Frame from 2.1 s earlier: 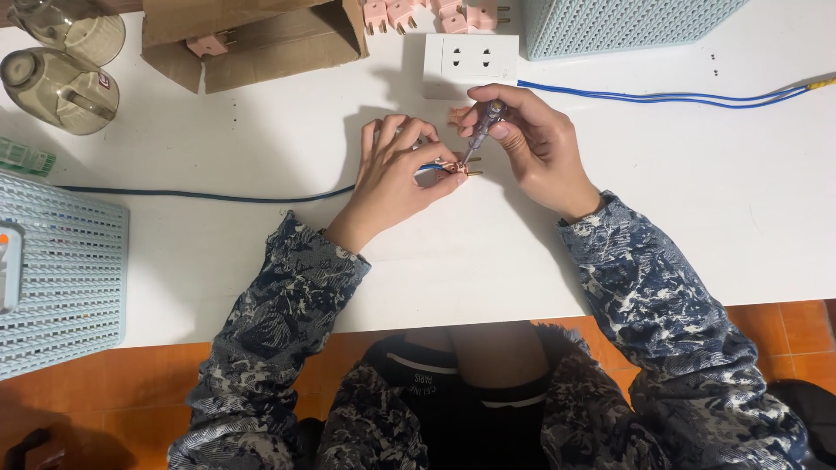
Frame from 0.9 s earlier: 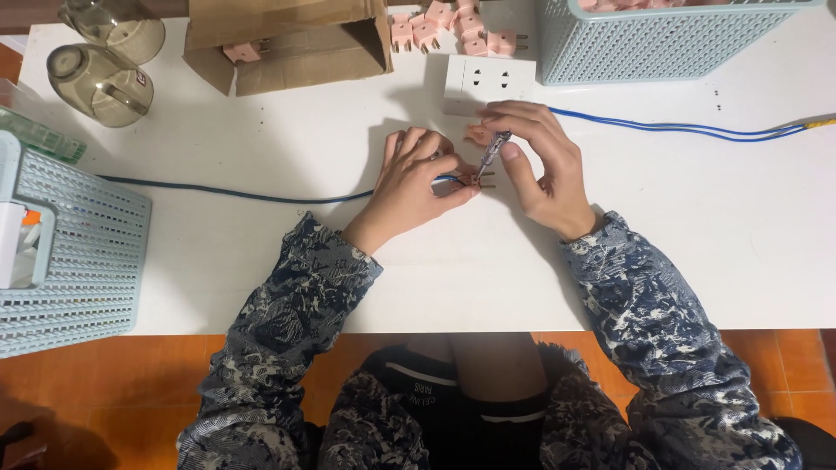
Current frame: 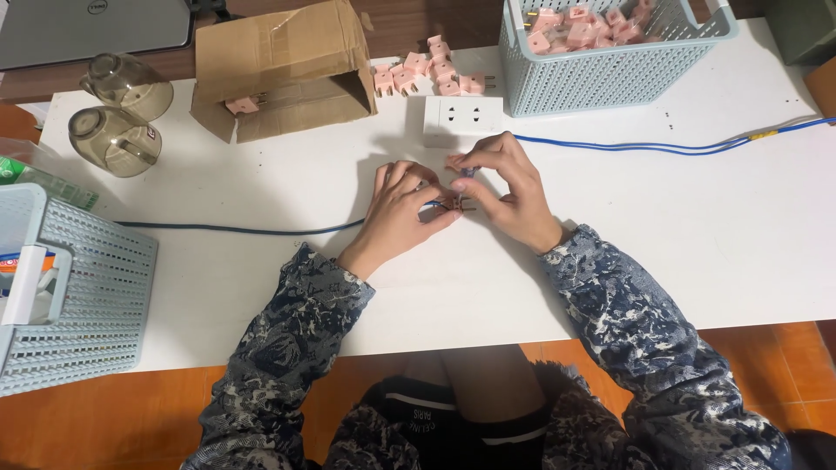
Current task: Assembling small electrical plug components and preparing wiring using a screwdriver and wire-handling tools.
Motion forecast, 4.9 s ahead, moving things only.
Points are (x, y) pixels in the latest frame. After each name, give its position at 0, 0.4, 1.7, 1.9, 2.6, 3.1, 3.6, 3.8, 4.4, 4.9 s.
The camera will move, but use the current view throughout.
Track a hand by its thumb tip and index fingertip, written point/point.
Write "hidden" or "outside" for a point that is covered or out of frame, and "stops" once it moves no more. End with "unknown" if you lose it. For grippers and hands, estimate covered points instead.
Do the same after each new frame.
clear-handled tester screwdriver: (466, 180) (513, 146) (484, 178) (482, 183) (490, 165) (491, 184) (488, 186) (487, 186) (485, 188) (481, 193)
pink two-pin plug with blue cable: (455, 204) (452, 202) (449, 208) (449, 208) (449, 202) (440, 188) stops
pink plug cover: (455, 162) (455, 162) (436, 183) (445, 186) (460, 163) (451, 176) (449, 175) (448, 175) (445, 175) (442, 182)
left hand: (457, 216)/(448, 200) (460, 219)/(451, 180) (438, 184)/(439, 178) (441, 189)/(448, 183) (438, 215)/(439, 198) (430, 203)/(428, 168) (428, 190)/(424, 164) (425, 187)/(421, 164) (424, 190)/(417, 165) (420, 182)/(422, 156)
right hand: (457, 182)/(458, 162) (488, 146)/(491, 123) (445, 189)/(445, 176) (439, 198)/(437, 176) (459, 184)/(461, 152) (450, 198)/(449, 165) (450, 197)/(448, 160) (451, 196)/(447, 160) (449, 192)/(444, 159) (446, 193)/(439, 169)

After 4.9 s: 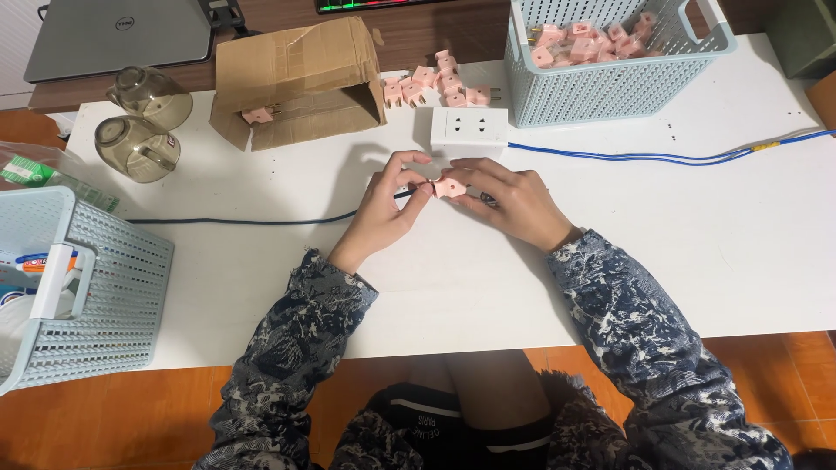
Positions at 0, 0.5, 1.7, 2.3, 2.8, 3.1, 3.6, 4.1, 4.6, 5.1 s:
clear-handled tester screwdriver: (487, 198) (488, 196) (477, 193) (472, 195) (471, 191) (466, 174) (465, 173) (472, 176) (483, 167) (462, 190)
pink two-pin plug with blue cable: (445, 189) (448, 185) (403, 150) (410, 156) (418, 161) (414, 160) (429, 169) (425, 167) (417, 159) (404, 146)
pink plug cover: (449, 187) (450, 183) (404, 148) (412, 152) (420, 158) (415, 157) (429, 166) (427, 164) (418, 159) (405, 146)
left hand: (428, 187)/(430, 162) (441, 194)/(432, 168) (406, 159)/(399, 139) (412, 164)/(407, 143) (417, 169)/(411, 144) (413, 166)/(411, 143) (422, 175)/(428, 153) (423, 176)/(424, 148) (410, 167)/(415, 154) (398, 159)/(399, 138)
right hand: (453, 198)/(447, 175) (450, 200)/(452, 166) (437, 197)/(431, 192) (436, 202)/(437, 192) (442, 198)/(439, 187) (437, 172)/(444, 164) (430, 172)/(438, 157) (428, 170)/(428, 148) (455, 146)/(447, 128) (427, 183)/(419, 180)

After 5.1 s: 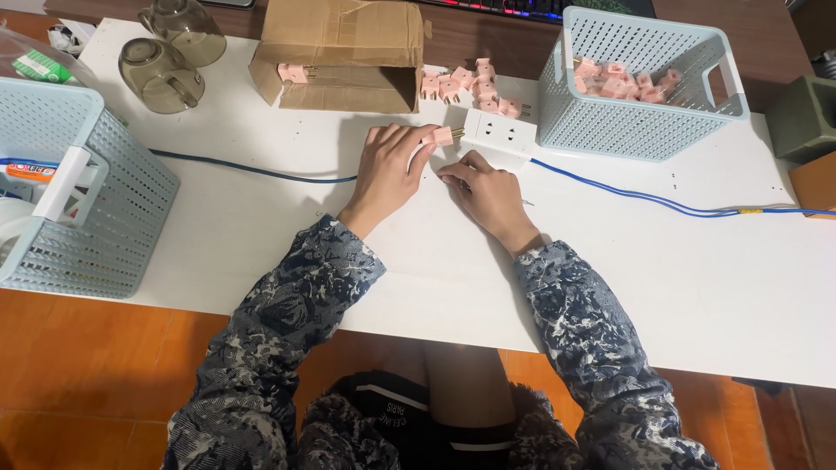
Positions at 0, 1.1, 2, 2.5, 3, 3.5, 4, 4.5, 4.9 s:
clear-handled tester screwdriver: (481, 191) (479, 179) (482, 182) (489, 171) (515, 147) (513, 160) (481, 165) stops
pink two-pin plug with blue cable: (441, 136) (446, 155) (450, 154) (453, 157) (448, 149) (428, 128) (430, 132) stops
pink plug cover: (441, 136) (446, 154) (450, 153) (453, 156) (448, 149) (428, 128) (430, 132) stops
left hand: (432, 147)/(438, 127) (446, 163)/(445, 153) (448, 161)/(454, 157) (447, 160)/(454, 156) (441, 147)/(447, 146) (417, 126)/(425, 126) (419, 128)/(425, 130) (425, 133)/(431, 136) (425, 133)/(432, 134)
right hand: (449, 177)/(442, 173) (450, 168)/(457, 164) (455, 168)/(455, 164) (454, 165)/(471, 156) (500, 144)/(500, 128) (497, 165)/(516, 156) (476, 172)/(481, 159) (481, 172)/(477, 163) (479, 177)/(473, 169)

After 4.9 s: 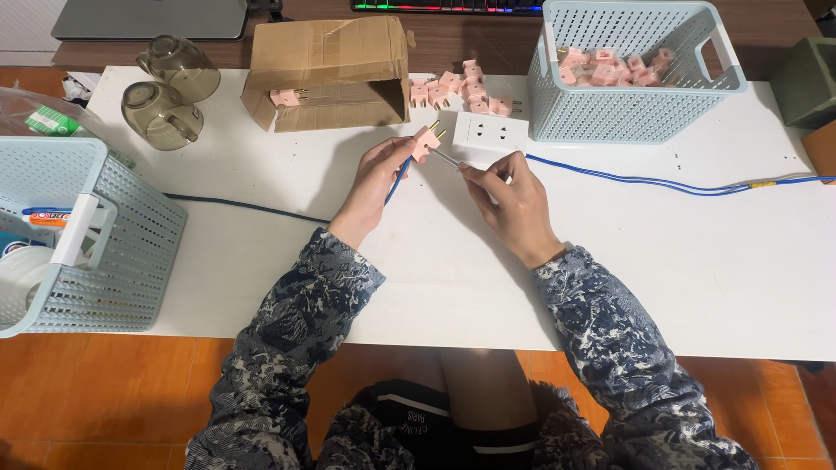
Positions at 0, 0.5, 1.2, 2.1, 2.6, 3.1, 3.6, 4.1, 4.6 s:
left hand: (415, 143)/(422, 143) (420, 145)/(424, 144) (431, 154)/(428, 142) stops

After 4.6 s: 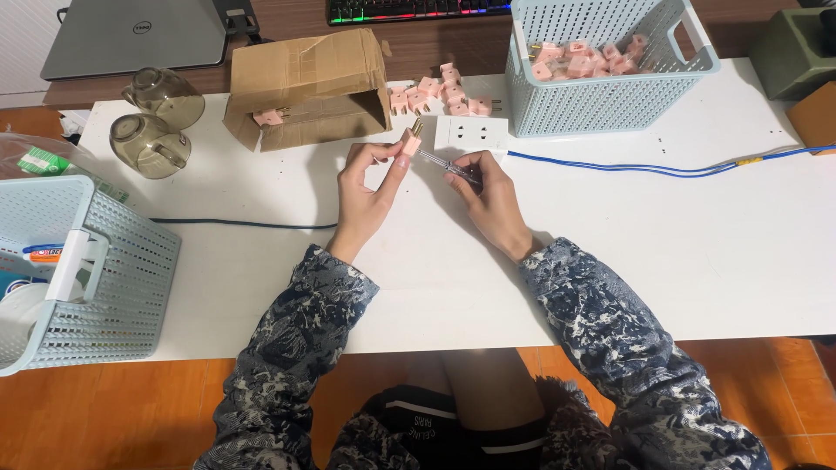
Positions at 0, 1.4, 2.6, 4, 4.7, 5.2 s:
clear-handled tester screwdriver: (453, 168) (438, 179) (463, 173) hidden hidden hidden
pink two-pin plug with blue cable: (410, 144) (405, 148) (414, 150) (443, 181) (439, 177) (435, 186)
pink plug cover: (410, 144) (405, 148) (414, 150) hidden (439, 177) (435, 186)
white socket box with blue wire: (470, 137) (470, 137) (466, 139) (469, 201) (455, 198) (443, 196)
left hand: (405, 159)/(398, 147) (398, 158)/(396, 153) (402, 164)/(414, 146) (453, 186)/(462, 190) (448, 192)/(433, 174) unknown
right hand: (449, 176)/(458, 164) (443, 181)/(437, 195) (467, 161)/(476, 119) (452, 223)/(458, 157) (452, 219)/(454, 183) (444, 223)/(438, 174)

